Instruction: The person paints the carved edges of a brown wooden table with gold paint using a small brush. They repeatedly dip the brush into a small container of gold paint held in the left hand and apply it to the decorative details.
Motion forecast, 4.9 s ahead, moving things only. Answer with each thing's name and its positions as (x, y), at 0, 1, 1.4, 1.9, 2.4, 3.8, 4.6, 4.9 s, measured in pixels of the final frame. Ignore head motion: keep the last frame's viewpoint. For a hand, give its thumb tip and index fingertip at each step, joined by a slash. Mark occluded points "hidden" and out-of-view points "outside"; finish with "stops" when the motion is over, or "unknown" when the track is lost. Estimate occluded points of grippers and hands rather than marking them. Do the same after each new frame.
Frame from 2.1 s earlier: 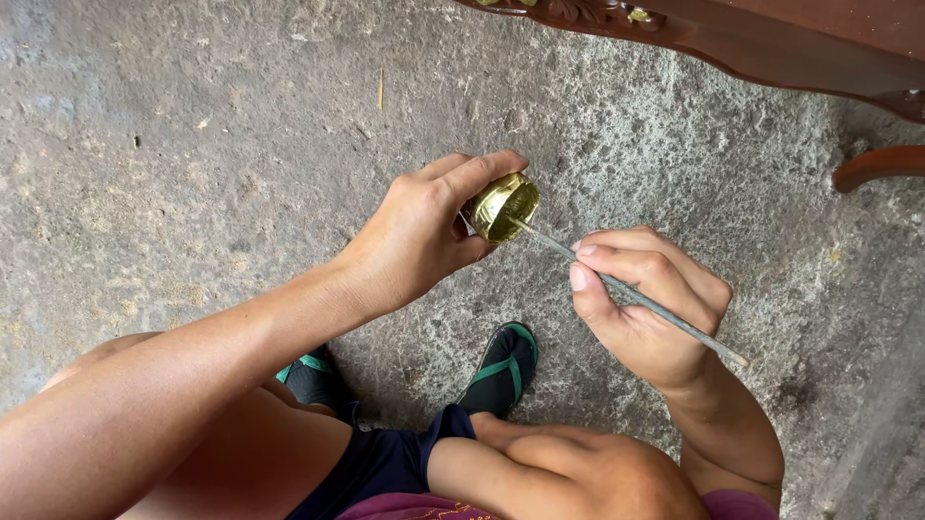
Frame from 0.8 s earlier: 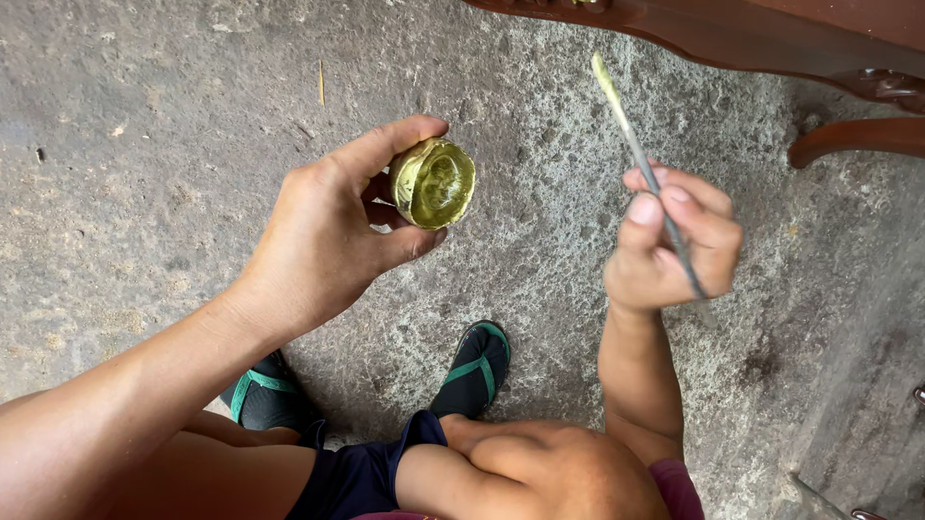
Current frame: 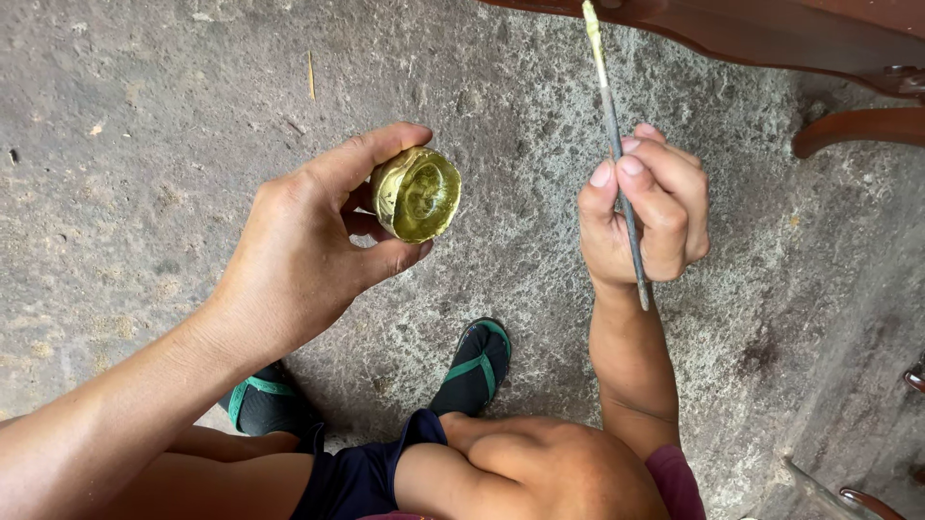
thin gray paintbrush: (617, 153) (624, 157) (623, 155) (634, 161) (636, 153) (683, 170) (663, 151) (675, 157)
right hand: (606, 161)/(627, 159) (612, 157)/(629, 157) (613, 157)/(630, 155) (622, 154)/(643, 155) (629, 153)/(650, 152) (679, 131)/(686, 146) (658, 126)/(664, 136) (678, 162)/(689, 159)

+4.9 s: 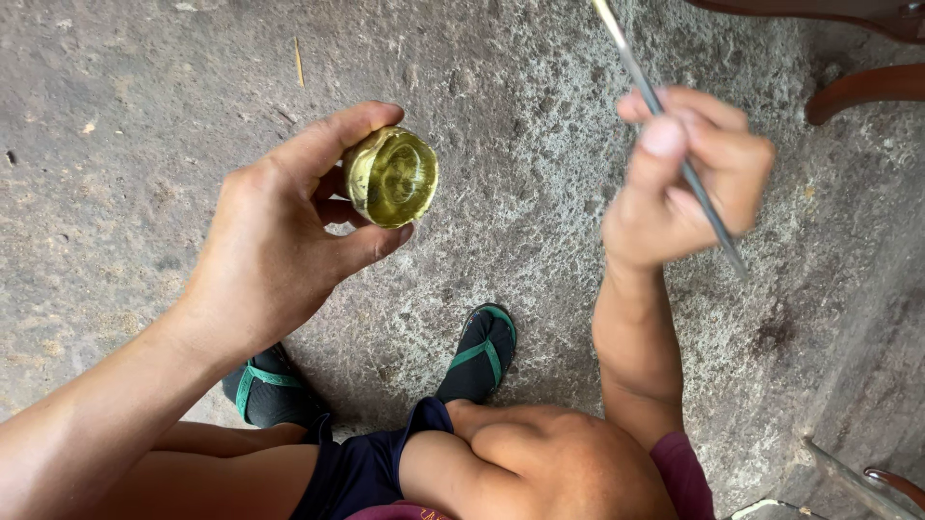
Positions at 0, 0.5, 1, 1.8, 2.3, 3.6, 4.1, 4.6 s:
small gold paint container: (390, 176) (404, 192) (401, 199) (393, 185) (395, 174) (391, 178) stops
thin gray paintbrush: (668, 130) (571, 291) (559, 276) (621, 204) (647, 126) (643, 133) (655, 138) (675, 135)
left hand: (403, 231)/(394, 112) (405, 240)/(400, 129) (404, 242)/(400, 135) (409, 235)/(388, 114) stops
right hand: (670, 134)/(684, 132) (526, 273)/(550, 254) (498, 246)/(514, 235) (629, 198)/(627, 198) (638, 138)/(658, 133) (635, 132)/(650, 131) (644, 132)/(664, 127) (673, 142)/(686, 145)

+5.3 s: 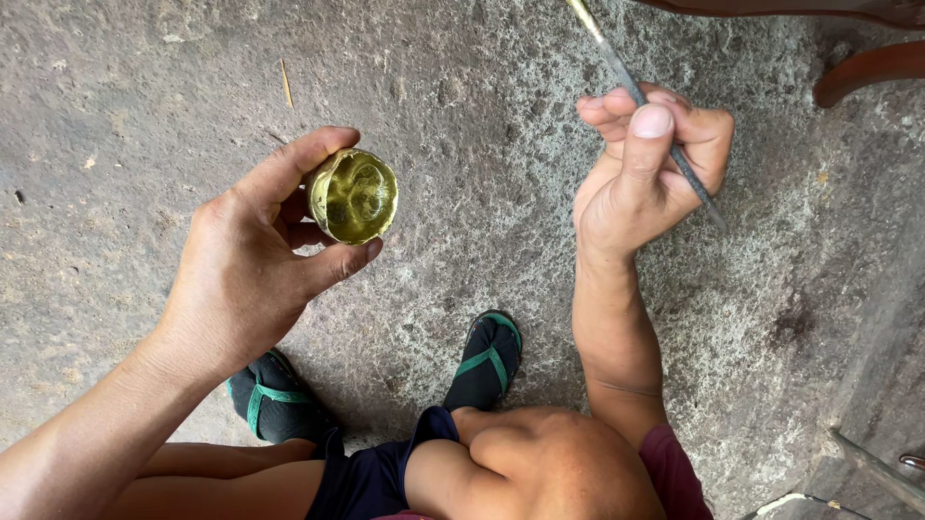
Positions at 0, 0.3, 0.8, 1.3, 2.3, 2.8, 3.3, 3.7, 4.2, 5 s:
thin gray paintbrush: (640, 101) (643, 98) (621, 110) (614, 115) (686, 95) (685, 92) (603, 130) (566, 124) (556, 118) (610, 163)
right hand: (655, 113)/(659, 115) (658, 112)/(660, 114) (625, 130)/(639, 123) (618, 134)/(632, 129) (683, 64)/(693, 83) (668, 69)/(687, 87) (618, 158)/(633, 153) (564, 151)/(581, 147) (548, 139)/(569, 135) (610, 200)/(640, 191)

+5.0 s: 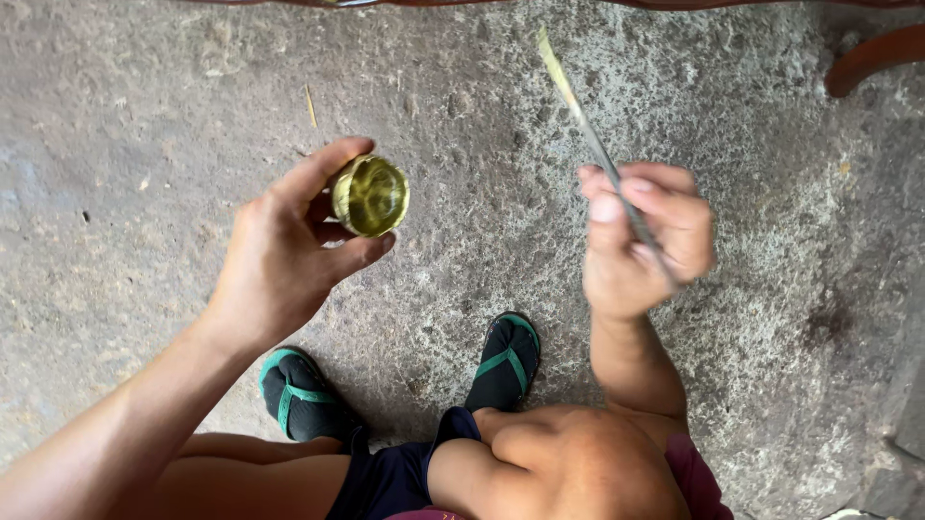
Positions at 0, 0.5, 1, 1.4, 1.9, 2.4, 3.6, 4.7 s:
small gold paint container: (370, 195) (379, 213) (376, 217) (373, 210) (366, 204) (371, 195) (366, 209) (369, 204)
thin gray paintbrush: (606, 162) (519, 275) (508, 265) (552, 225) (615, 137) (579, 117) (588, 103) (600, 104)
left hand: (387, 242)/(363, 142) (388, 255)/(372, 161) (381, 258)/(369, 162) (385, 254)/(362, 155) (383, 248)/(355, 149) (388, 241)/(362, 148) (379, 236)/(348, 162) (380, 236)/(352, 158)
right hand: (607, 196)/(635, 187) (485, 263)/(504, 251) (468, 247)/(479, 240) (544, 232)/(556, 219) (620, 163)/(640, 163) (573, 122)/(596, 125) (578, 92)/(585, 100) (581, 86)/(583, 93)

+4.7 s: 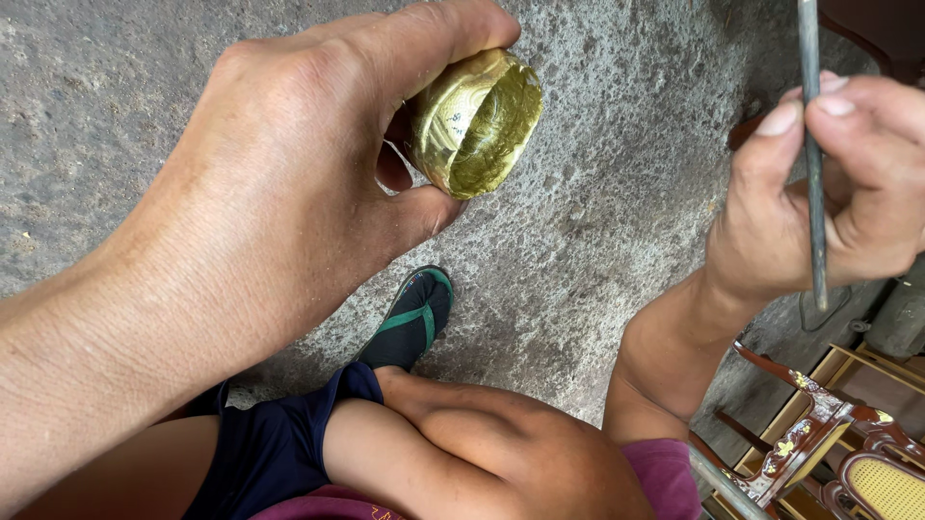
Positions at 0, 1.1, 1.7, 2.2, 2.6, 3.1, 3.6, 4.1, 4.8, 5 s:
small gold paint container: (474, 123) (481, 111) (469, 106) (463, 98) (465, 97) (473, 97) (461, 91) (457, 85) (455, 90) (458, 93)
thin gray paintbrush: (812, 123) (800, 131) (803, 134) (775, 144) (789, 147) (786, 150) (756, 139) (755, 143) (776, 145) (783, 140)
left hand: (456, 183)/(500, 19) (464, 199)/(521, 15) (454, 197)/(507, 6) (451, 186)/outside (451, 187)/outside (461, 189)/outside (449, 182)/outside (443, 179)/outside (446, 182)/outside (450, 182)/outside
right hand: (784, 83)/(814, 98) (793, 109)/(805, 123) (803, 111)/(816, 121) (764, 132)/(786, 139) (782, 115)/(807, 125) (773, 117)/(803, 130) (739, 134)/(772, 143) (738, 126)/(768, 136) (767, 147)/(782, 155) (775, 136)/(786, 146)

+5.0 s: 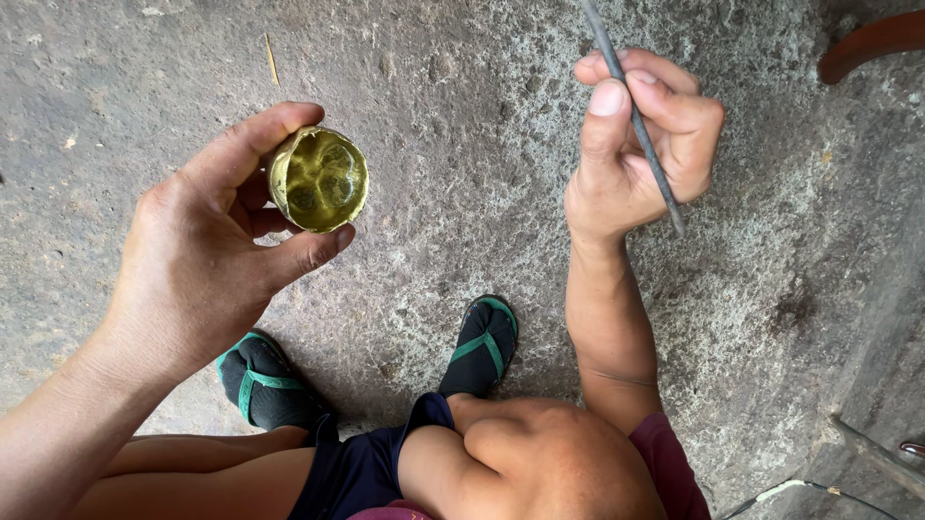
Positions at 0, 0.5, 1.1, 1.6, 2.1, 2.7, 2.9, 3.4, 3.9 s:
small gold paint container: (318, 179) (315, 178) (311, 186) (308, 187) (305, 184) (323, 201) (316, 206) (317, 192) (303, 179)
thin gray paintbrush: (627, 94) (630, 92) (610, 93) (625, 56) (642, 85) (479, 294) (474, 281) (511, 245) (583, 124)
left hand: (341, 236)/(309, 115) (337, 240)/(304, 115) (335, 245)/(302, 118) (334, 246)/(303, 121) (329, 245)/(295, 117) (332, 249)/(308, 139) (330, 250)/(302, 138) (331, 243)/(297, 124) (329, 236)/(291, 104)
right hand: (613, 95)/(639, 96) (619, 94)/(640, 94) (602, 107)/(627, 101) (623, 72)/(644, 63) (630, 101)/(653, 91) (433, 269)/(454, 266) (430, 259)/(441, 252) (491, 249)/(513, 239) (587, 165)/(616, 160)

